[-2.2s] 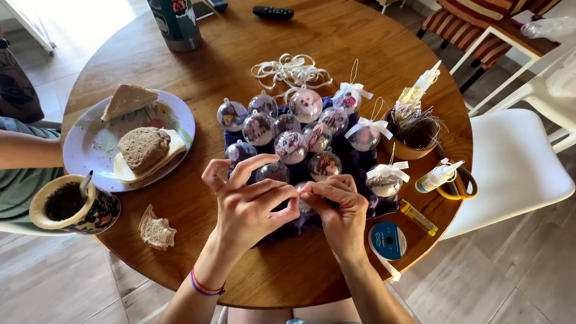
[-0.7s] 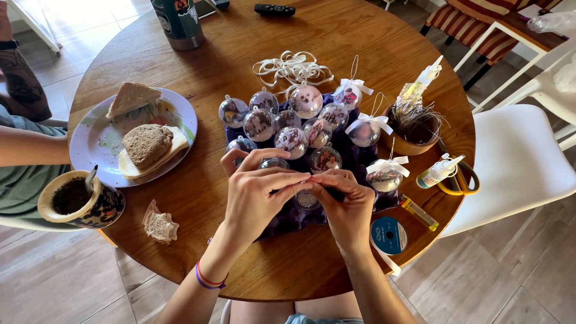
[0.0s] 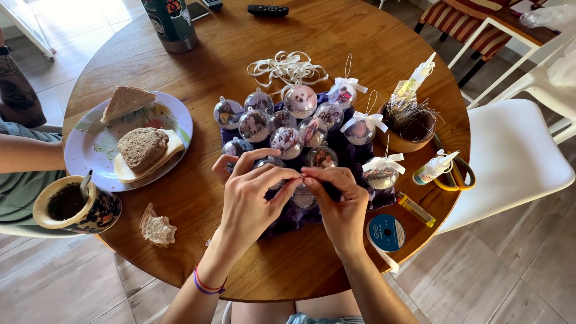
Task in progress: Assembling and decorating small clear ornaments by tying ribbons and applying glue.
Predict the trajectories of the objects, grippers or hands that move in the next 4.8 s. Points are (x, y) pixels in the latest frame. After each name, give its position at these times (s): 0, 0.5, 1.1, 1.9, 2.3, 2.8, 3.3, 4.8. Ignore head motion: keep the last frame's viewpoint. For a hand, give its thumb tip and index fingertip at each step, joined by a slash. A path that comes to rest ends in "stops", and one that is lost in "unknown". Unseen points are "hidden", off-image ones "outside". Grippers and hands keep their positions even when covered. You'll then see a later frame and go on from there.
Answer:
left hand: (298, 176)/(298, 180) (297, 181)/(300, 186) (298, 183)/(304, 190) (301, 177)/(303, 178) (298, 175)/(301, 178) (293, 174)/(295, 178) (287, 169)/(291, 174) (300, 176)/(304, 183)
right hand: (305, 177)/(304, 174) (309, 173)/(305, 176) (310, 174)/(307, 178) (311, 174)/(309, 173) (302, 180)/(302, 173) (297, 184)/(300, 175) (286, 193)/(301, 167) (307, 180)/(305, 179)

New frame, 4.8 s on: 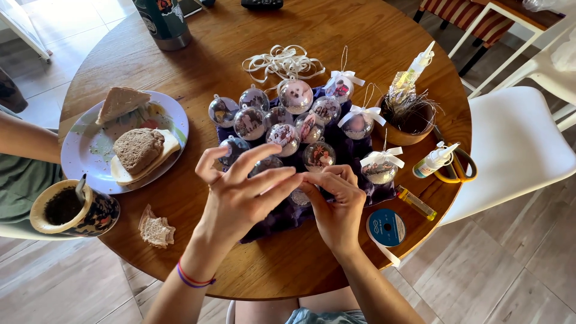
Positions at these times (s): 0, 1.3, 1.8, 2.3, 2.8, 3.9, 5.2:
thin silver hanging string: (302, 177) (291, 181) (293, 178) (294, 177) (291, 179) (302, 180) (307, 174)
left hand: (294, 176)/(298, 182) (280, 181)/(284, 187) (285, 172)/(288, 179) (285, 174)/(287, 180) (285, 182)/(282, 182) (285, 191)/(287, 200) (303, 215)/(292, 172)
right hand: (302, 179)/(300, 177) (295, 180)/(293, 181) (295, 176)/(294, 175) (295, 179)/(297, 176) (294, 180)/(294, 179) (315, 188)/(315, 174) (309, 172)/(312, 173)

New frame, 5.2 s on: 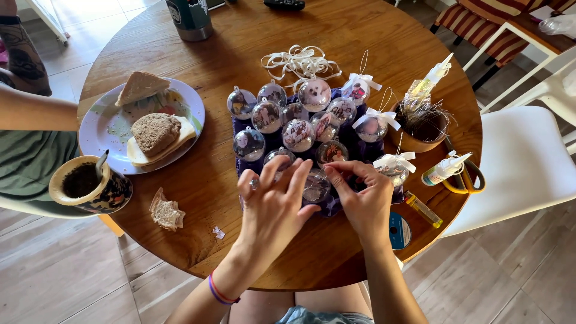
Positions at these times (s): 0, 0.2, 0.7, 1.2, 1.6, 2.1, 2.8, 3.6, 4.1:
thin silver hanging string: (322, 167) (327, 159) (314, 154) (311, 157) (310, 160) (313, 157) (316, 161) (317, 155) (317, 156)
left hand: (313, 207)/(307, 164) (316, 205)/(309, 164) (319, 204)/(308, 176) (321, 202)/(310, 174) (313, 186)/(305, 168) (313, 161)/(310, 161) (313, 156)/(312, 160) (312, 149)/(315, 154) (313, 154)/(313, 155)
right hand: (325, 165)/(327, 166) (327, 159)/(330, 158) (314, 150)/(315, 149) (316, 153)/(311, 156) (315, 154)/(312, 157) (309, 171)/(317, 146) (307, 182)/(316, 165) stops

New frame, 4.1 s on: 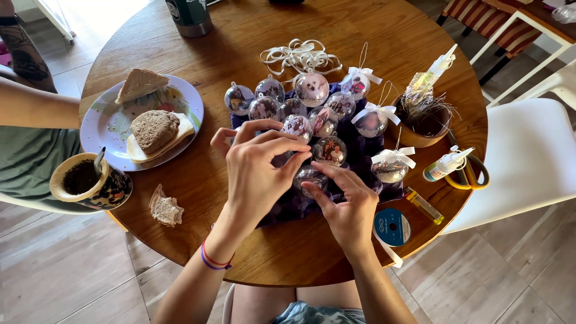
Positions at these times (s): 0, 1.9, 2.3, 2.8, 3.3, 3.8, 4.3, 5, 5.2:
patterned mate cup with metal straw: (91, 182) (88, 212) outside outside outside outside outside outside outside
left hand: (306, 151)/(306, 151) (128, 225)/(49, 207) outside outside outside outside outside outside outside
right hand: (304, 181)/(314, 165) (295, 305)/(294, 291) outside outside outside outside outside outside outside

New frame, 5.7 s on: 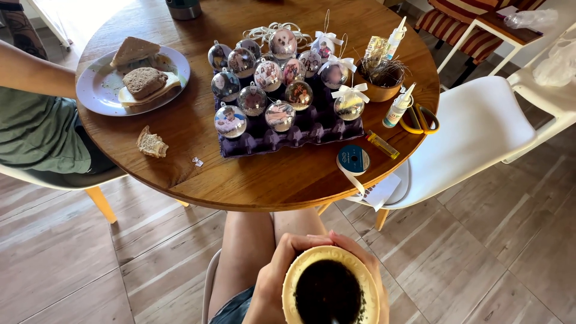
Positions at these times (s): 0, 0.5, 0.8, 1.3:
left hand: (332, 273)/(324, 249) (332, 280)/(325, 245) (330, 282)/(328, 255) (324, 258)/(323, 258)

